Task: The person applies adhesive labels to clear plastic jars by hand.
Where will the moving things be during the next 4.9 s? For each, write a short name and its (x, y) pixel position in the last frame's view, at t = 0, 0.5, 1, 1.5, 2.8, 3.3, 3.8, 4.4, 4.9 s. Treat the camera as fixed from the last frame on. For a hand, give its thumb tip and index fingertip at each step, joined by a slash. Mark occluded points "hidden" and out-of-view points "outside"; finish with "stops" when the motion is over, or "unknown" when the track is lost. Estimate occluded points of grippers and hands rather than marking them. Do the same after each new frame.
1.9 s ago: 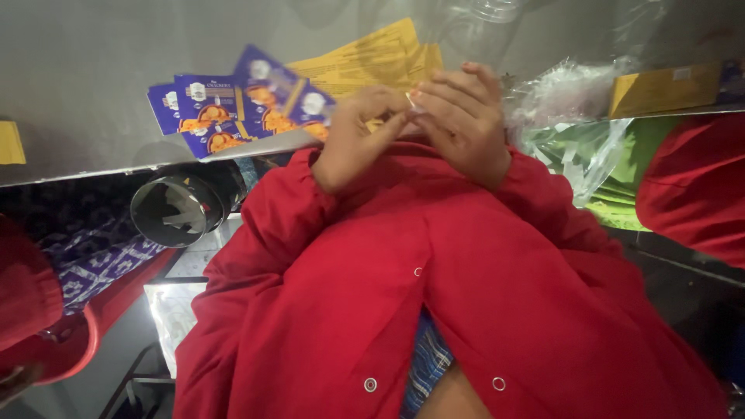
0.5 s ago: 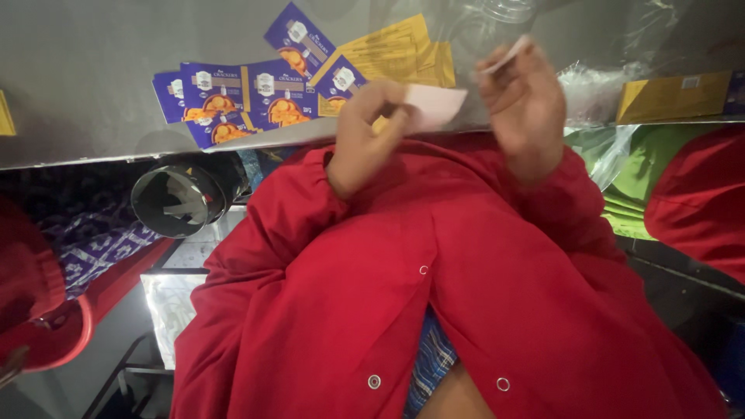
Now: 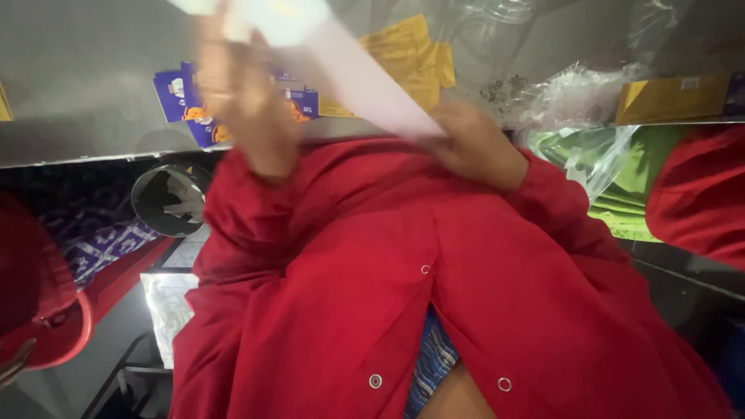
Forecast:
purple and yellow cracker label: (332, 64) (414, 98) (422, 94) (361, 61) (503, 124) (550, 110) (470, 148) (452, 152) (466, 68)
clear plastic jar: hidden hidden hidden hidden hidden (369, 116) (420, 141) (425, 144) (459, 57)
left hand: (273, 48)/(267, 22) (421, 128)/(414, 121) (416, 130)/(426, 114) (369, 90)/(370, 74) (379, 73)/(372, 22) (405, 92)/(390, 17) (405, 105)/(409, 76) (413, 151)/(421, 70) (388, 72)/(404, 53)
right hand: (425, 143)/(420, 125) (442, 140)/(451, 137) (435, 121)/(435, 117) (548, 103)/(557, 102) (521, 93)/(521, 87) (604, 60)/(593, 54) (482, 119)/(483, 123) (475, 131)/(487, 130) (446, 116)/(524, 48)

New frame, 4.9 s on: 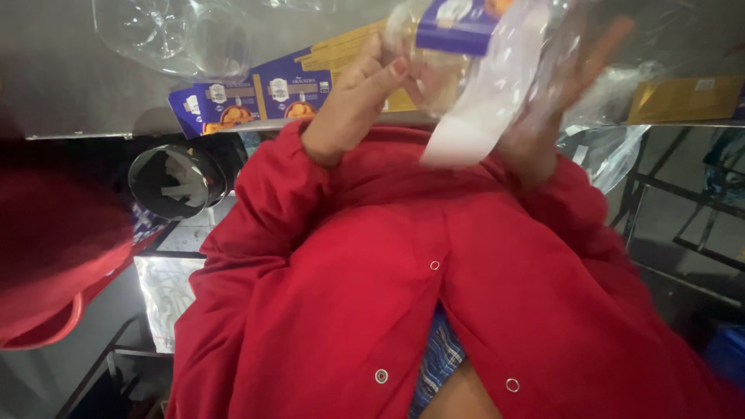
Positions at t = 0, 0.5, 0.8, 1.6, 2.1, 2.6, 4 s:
purple and yellow cracker label: (483, 64) (500, 75) (490, 80) hidden hidden hidden hidden
clear plastic jar: (477, 52) (483, 67) (467, 73) hidden hidden hidden hidden
purple and yellow cracker label: hidden (343, 88) (343, 88) (333, 100) (393, 108) (391, 116) (340, 67)
left hand: (403, 65)/(420, 47) (445, 104)/(434, 74) (432, 106)/(419, 83) (415, 112)/(424, 99) (435, 99)/(439, 91) (434, 107)/(430, 112) (304, 50)/outside
right hand: (460, 112)/(545, 46) (501, 103)/(522, 68) (505, 106)/(541, 5) (536, 64)/(535, 33) (480, 86)/(493, 43) (471, 102)/(471, 87) (449, 106)/(434, 99)

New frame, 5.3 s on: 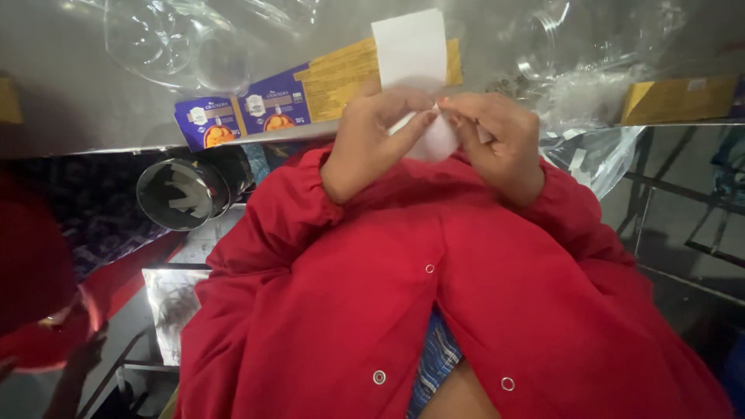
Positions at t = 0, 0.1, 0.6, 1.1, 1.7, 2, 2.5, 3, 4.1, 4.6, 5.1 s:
purple and yellow cracker label: (417, 87) (426, 92) (425, 104) (435, 106) (399, 94) (427, 122) (502, 130) (537, 128) (461, 167) (473, 87) (494, 99)
clear plastic jar: hidden hidden hidden hidden hidden hidden hidden (369, 69) (435, 161) (463, 60) (470, 89)
left hand: (430, 121)/(429, 111) (425, 127)/(429, 114) (425, 126)/(425, 120) (424, 146)/(431, 132) (402, 125)/(402, 104) (432, 154)/(430, 131) unknown
right hand: (454, 117)/(449, 106) (445, 124)/(445, 113) (511, 93)/(506, 91) (442, 133)/(444, 134) (558, 151)/(565, 134) (488, 139)/(474, 124) (514, 101)/(511, 106) (573, 87)/(572, 91) (486, 156)/(489, 114) (461, 116)/(503, 87) (515, 111)/(514, 72)

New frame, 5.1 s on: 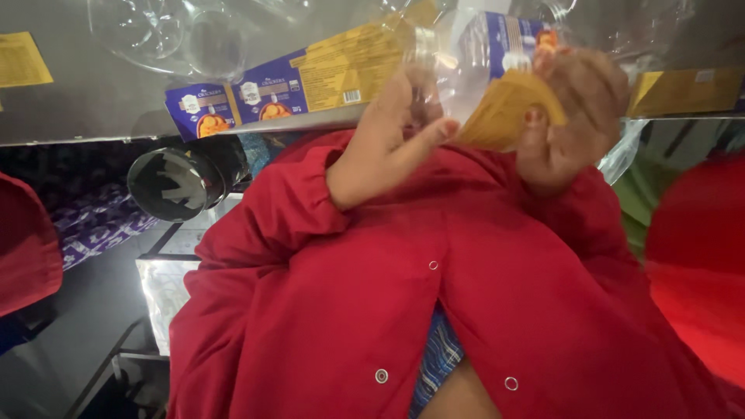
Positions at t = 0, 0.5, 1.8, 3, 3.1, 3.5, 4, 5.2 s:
purple and yellow cracker label: (512, 87) (492, 92) (459, 128) (428, 65) (380, 50) (420, 77) (438, 78) (441, 78)
clear plastic jar: (489, 76) (440, 78) (391, 22) stops
left hand: (447, 128)/(434, 88) (438, 142)/(448, 106) (447, 120)/(456, 104) (381, 83)/(401, 76) (307, 40)/(308, 18) (406, 98)/(421, 50) (446, 121)/(452, 103) (435, 108)/(445, 95)
right hand: (534, 101)/(536, 58) (507, 160)/(485, 151) (467, 140)/(478, 100) (448, 158)/(430, 127) (434, 152)/(431, 128) (486, 126)/(497, 121) (469, 115)/(470, 107) (560, 78)/(553, 95)

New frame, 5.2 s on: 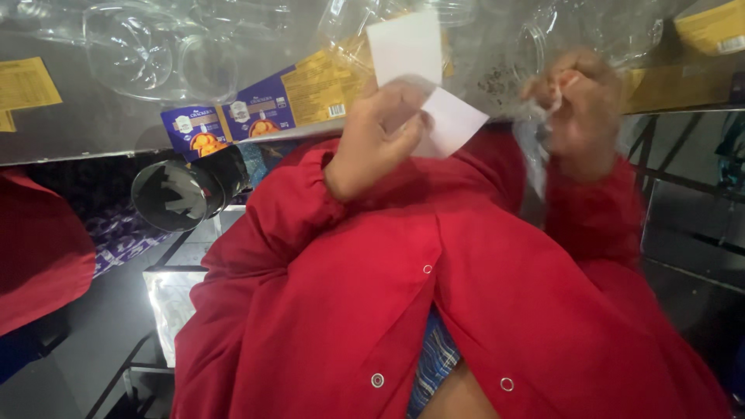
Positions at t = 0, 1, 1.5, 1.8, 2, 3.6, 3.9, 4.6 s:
purple and yellow cracker label: (425, 91) (541, 129) (522, 137) (449, 160) (448, 163) (480, 102) (570, 74) hidden
clear plastic jar: (367, 41) (367, 41) (396, 106) (424, 153) (424, 156) (454, 86) (557, 64) hidden
left hand: (421, 119)/(429, 106) (420, 90)/(444, 67) (371, 69)/(368, 51) (392, 85)/(419, 63) (414, 137)/(421, 88) (427, 118)/(415, 78) (384, 65)/(354, 24) unknown
right hand: (538, 85)/(534, 102) (591, 88)/(587, 87) (559, 105)/(549, 101) (474, 139)/(483, 143) (478, 142)/(491, 144) (499, 112)/(526, 12) (589, 100)/(591, 29) (495, 100)/(504, 53)

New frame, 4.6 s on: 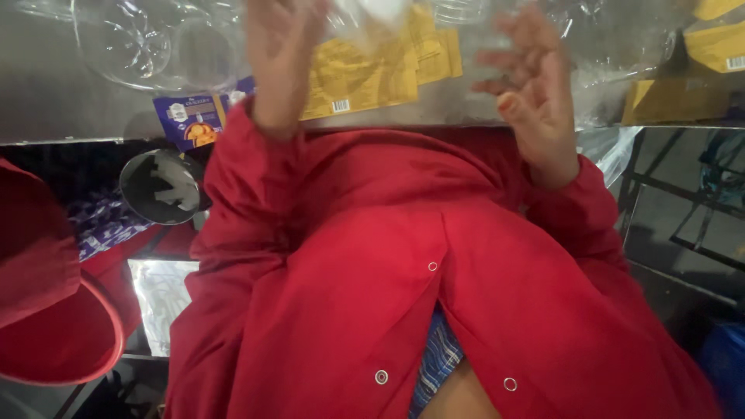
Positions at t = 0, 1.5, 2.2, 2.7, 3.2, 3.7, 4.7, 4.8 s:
purple and yellow cracker label: (314, 87) (268, 117) (347, 184) (351, 152) (353, 179) (239, 106) (403, 137) (371, 118)
right hand: (502, 101)/(513, 54) (416, 122)/(409, 80) (468, 97)/(466, 83) (434, 108)/(437, 100) (537, 51)/(493, 42) (474, 103)/(474, 107) (501, 114)/(495, 120) (555, 101)/(547, 102)

